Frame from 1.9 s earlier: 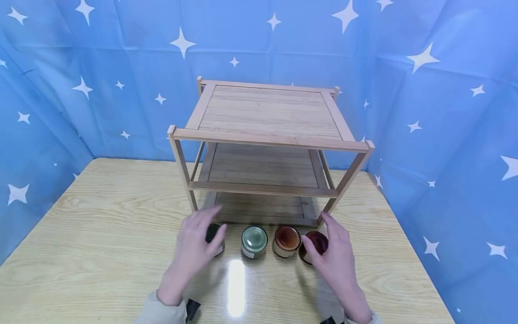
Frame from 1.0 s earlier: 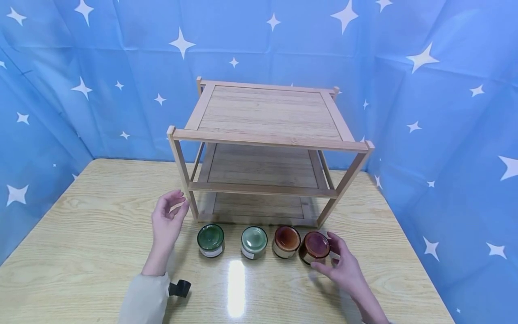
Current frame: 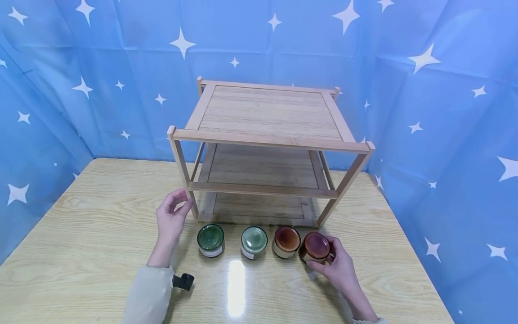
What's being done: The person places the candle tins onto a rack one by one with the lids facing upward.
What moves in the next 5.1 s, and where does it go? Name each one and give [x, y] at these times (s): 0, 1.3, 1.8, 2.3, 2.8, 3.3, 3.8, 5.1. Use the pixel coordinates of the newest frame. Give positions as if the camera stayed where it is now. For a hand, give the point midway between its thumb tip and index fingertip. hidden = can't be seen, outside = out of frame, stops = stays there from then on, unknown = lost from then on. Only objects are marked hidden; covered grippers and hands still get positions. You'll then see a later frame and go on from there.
dark red glass candle jar: [315, 248] [329, 233] [336, 215] [333, 200] [324, 181] [309, 160] [278, 121] [231, 92]
right hand: [320, 252] [334, 235] [342, 217] [338, 202] [329, 183] [315, 162] [284, 124] [239, 94]

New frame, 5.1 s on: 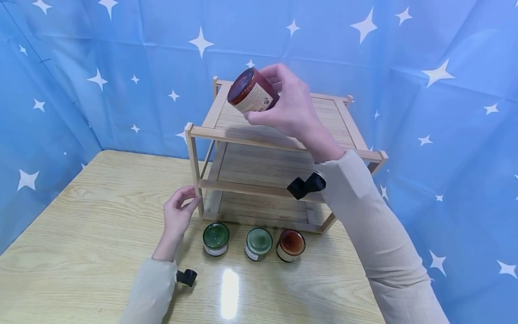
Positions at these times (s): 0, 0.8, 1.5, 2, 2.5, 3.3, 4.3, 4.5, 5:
dark red glass candle jar: [253, 93] [249, 91] [245, 91] [241, 97] [241, 103] [238, 108] stops
right hand: [259, 96] [258, 93] [255, 91] [248, 90] [245, 95] [238, 100] [242, 96] [249, 95] [273, 99]

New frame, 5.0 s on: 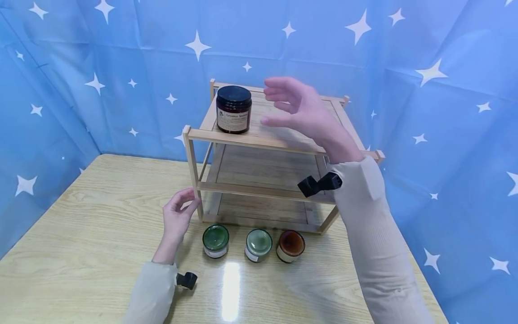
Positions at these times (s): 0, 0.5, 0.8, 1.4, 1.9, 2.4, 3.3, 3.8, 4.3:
right hand: [269, 101] [294, 114] [303, 131] [320, 173] [319, 202] [313, 223] [304, 241] [299, 247] [297, 247]

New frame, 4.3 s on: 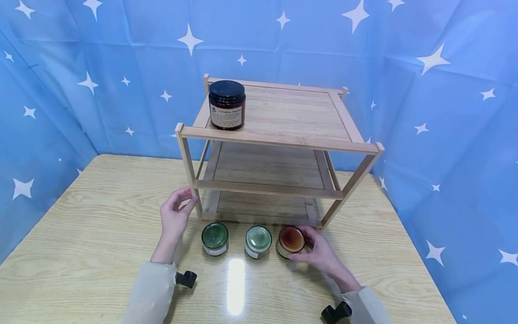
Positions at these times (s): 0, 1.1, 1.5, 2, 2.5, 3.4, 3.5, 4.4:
amber glass candle jar: [291, 242] [304, 229] [311, 219] [313, 204] [313, 188] [308, 156] [308, 151] [292, 113]
right hand: [297, 244] [310, 229] [317, 219] [321, 205] [321, 188] [317, 155] [316, 149] [297, 109]

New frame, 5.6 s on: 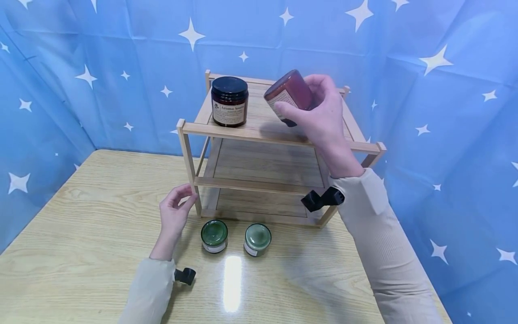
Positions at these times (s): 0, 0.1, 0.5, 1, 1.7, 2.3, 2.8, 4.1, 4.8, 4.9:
amber glass candle jar: [289, 97] [289, 96] [287, 96] [285, 98] [278, 102] [272, 104] stops
right hand: [295, 93] [294, 93] [294, 91] [290, 93] [281, 90] [271, 94] [267, 93] [298, 101] [320, 131] [321, 137]

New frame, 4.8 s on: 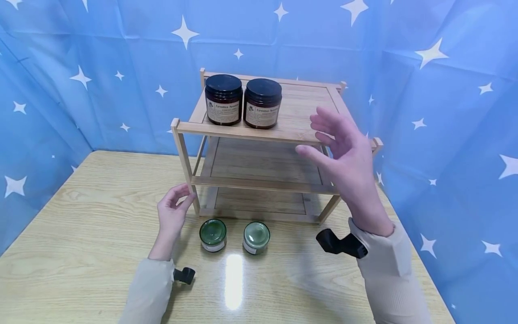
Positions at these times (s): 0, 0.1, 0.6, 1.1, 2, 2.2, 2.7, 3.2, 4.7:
right hand: [315, 128] [316, 134] [318, 162] [309, 187] [289, 215] [286, 218] [276, 226] [267, 235] [262, 238]

